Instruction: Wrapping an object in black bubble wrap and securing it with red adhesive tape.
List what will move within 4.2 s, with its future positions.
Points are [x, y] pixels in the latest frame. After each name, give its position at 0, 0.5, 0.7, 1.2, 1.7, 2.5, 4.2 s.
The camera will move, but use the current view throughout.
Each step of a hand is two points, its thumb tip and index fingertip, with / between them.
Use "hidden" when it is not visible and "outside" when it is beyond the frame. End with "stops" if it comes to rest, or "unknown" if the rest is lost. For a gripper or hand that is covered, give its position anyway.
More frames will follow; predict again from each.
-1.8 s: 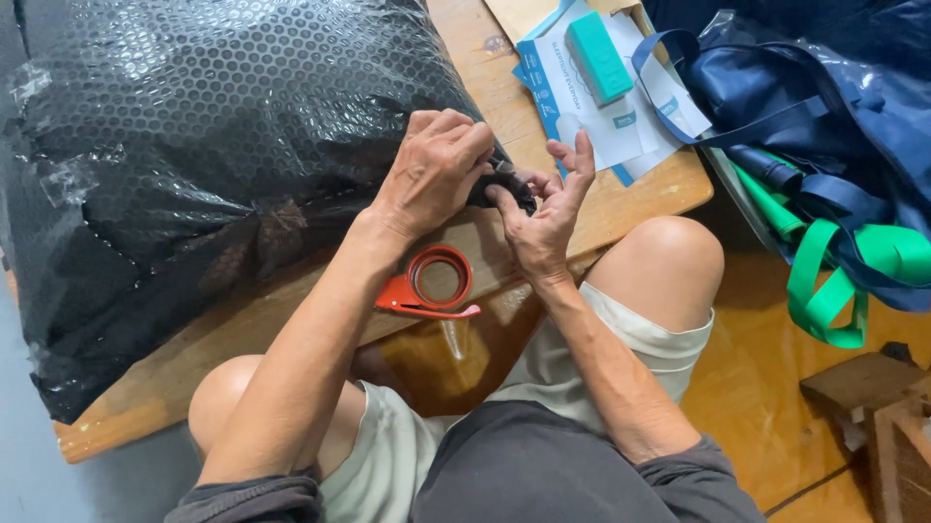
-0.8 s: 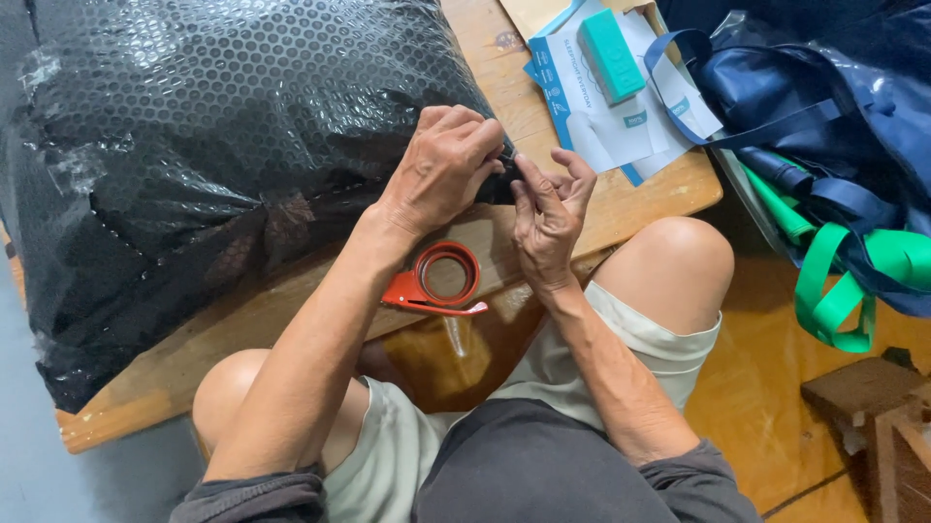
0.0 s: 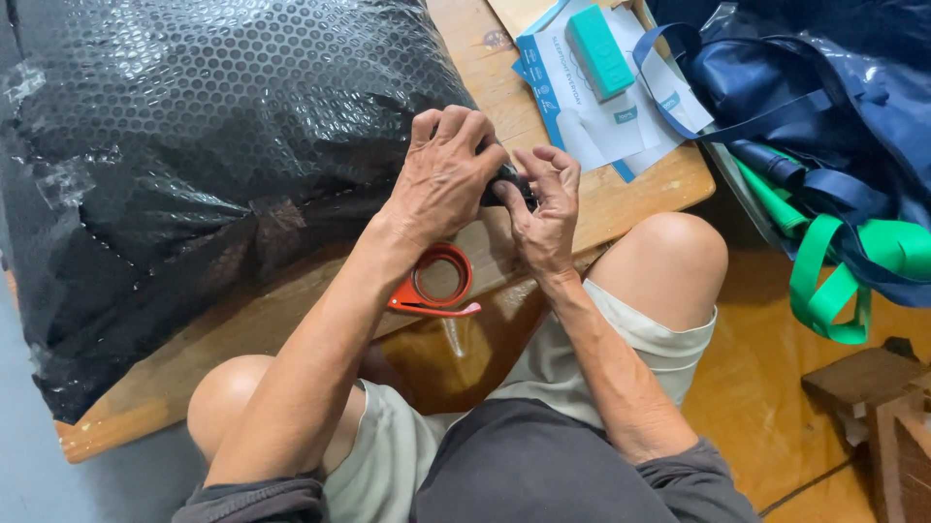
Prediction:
black bubble-wrapped package: [225, 148] [227, 150] [226, 150] [224, 151] [215, 161] [224, 168] [244, 156]
red tape dispenser: [435, 283] [435, 283] [435, 283] [435, 283] [435, 283] [403, 293] [641, 171]
left hand: [490, 157]/[490, 163] [492, 165]/[496, 159] [490, 159]/[494, 162] [482, 154]/[491, 156] [330, 112]/[315, 69] [140, 204]/outside [33, 178]/[3, 196]
right hand: [496, 181]/[516, 151] [489, 184]/[509, 155] [500, 176]/[508, 157] [501, 169]/[503, 158] [486, 175]/[494, 160] [391, 329]/[400, 300] [620, 196]/[644, 180]

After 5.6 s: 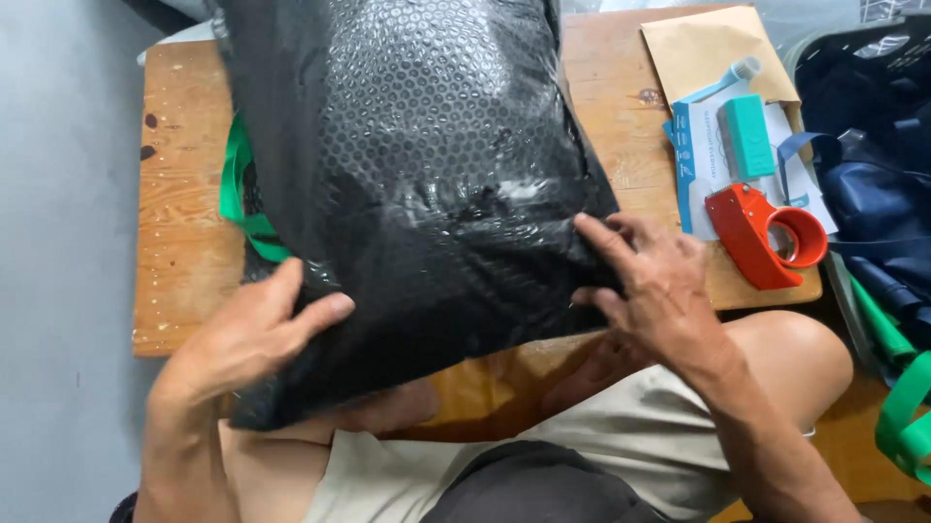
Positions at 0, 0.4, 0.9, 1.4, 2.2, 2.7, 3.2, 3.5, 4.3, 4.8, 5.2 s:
black bubble-wrapped package: [415, 189] [443, 196] [433, 170] [439, 181] [435, 185] [435, 188] [438, 181] stops
green bag handle strap: [237, 196] [435, 369] [467, 350] [467, 340] [465, 328] [453, 337] [455, 336] [475, 327] stops
left hand: [335, 310]/[306, 312] [417, 321]/[391, 234] [455, 231]/[372, 149] [467, 246]/[475, 172] [462, 269]/[454, 257] [460, 252]/[458, 262] [422, 248]/[432, 246] [437, 256]/[449, 257] [476, 276]/[473, 279] [481, 258]/[470, 275] [466, 269]/[460, 282]
right hand: [585, 294]/[580, 217] [660, 189]/[692, 150] [620, 115]/[639, 64] [552, 236]/[571, 179] [506, 295]/[495, 284] [495, 320]/[495, 318] [482, 287]/[481, 242] [495, 227]/[488, 211] [520, 259]/[510, 238] [531, 219]/[520, 212] [551, 244]/[518, 228]

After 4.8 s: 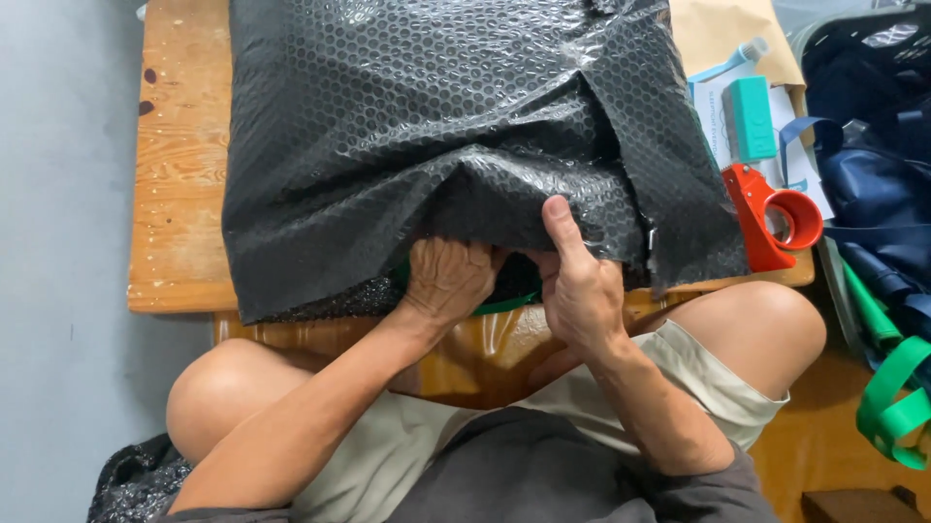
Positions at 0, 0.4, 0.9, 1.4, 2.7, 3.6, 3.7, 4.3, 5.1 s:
left hand: [501, 239]/[488, 256] [483, 249]/[476, 263] [418, 258]/[413, 263] [417, 288]/[412, 290] [421, 300]/[417, 293] [426, 299]/[422, 286] [426, 299]/[422, 284] [475, 287]/[470, 265] [487, 283]/[468, 255]
right hand: [561, 201]/[548, 193] [576, 228]/[543, 210] [566, 254]/[547, 229] [563, 267]/[560, 236] [554, 278]/[528, 263] [552, 280]/[546, 245] [550, 283]/[544, 247] [545, 287]/[551, 248] [524, 243]/[506, 269]

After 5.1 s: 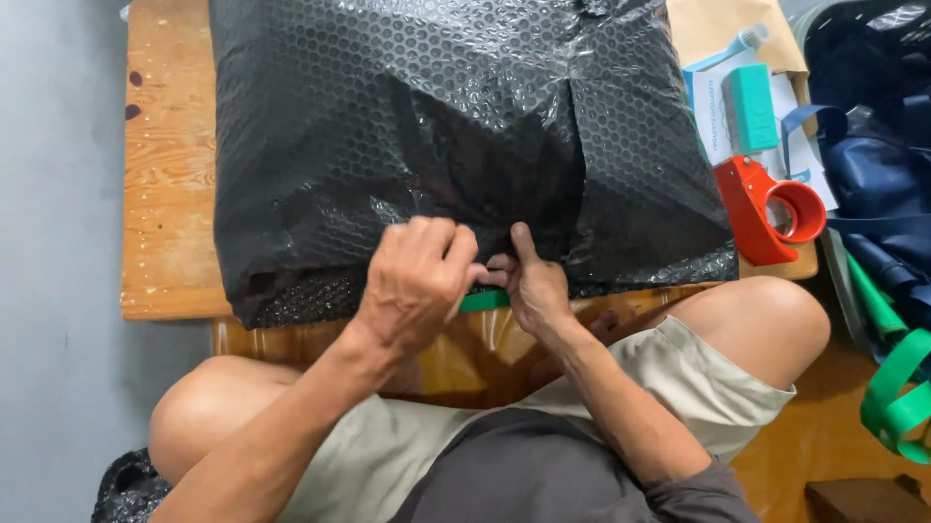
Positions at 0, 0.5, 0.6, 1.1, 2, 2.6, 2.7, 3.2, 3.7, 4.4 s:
green bag handle strap: [484, 301] [444, 298] [453, 297] [442, 250] hidden hidden hidden hidden hidden hidden
left hand: [488, 268]/[469, 240] [459, 242]/[472, 173] [460, 212]/[468, 168] [459, 157]/[468, 139] [443, 147]/[467, 138] [455, 156]/[472, 146] [456, 157]/[471, 145] [457, 163]/[474, 141] stops
right hand: [525, 230]/[507, 257] [479, 329]/[482, 302] [492, 310]/[492, 307] [486, 227]/[486, 223] [464, 217]/[460, 206] [451, 225]/[445, 202] [455, 229]/[448, 207] [455, 230]/[454, 204] [442, 245]/[467, 203] [444, 256]/[450, 255]

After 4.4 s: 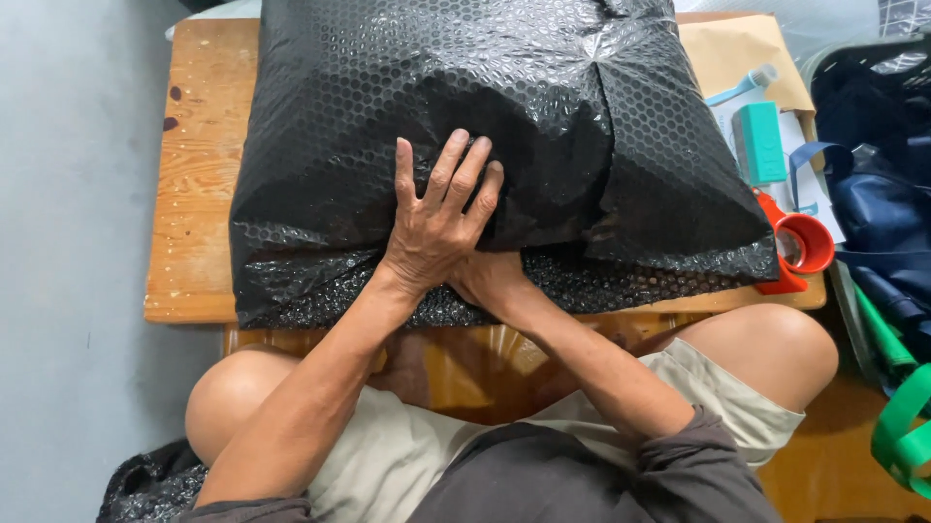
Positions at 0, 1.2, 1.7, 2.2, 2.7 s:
right hand: [456, 271]/[462, 271] [454, 264]/[456, 251] [463, 247]/[476, 212] [470, 252]/[500, 210] [467, 238]/[496, 184]

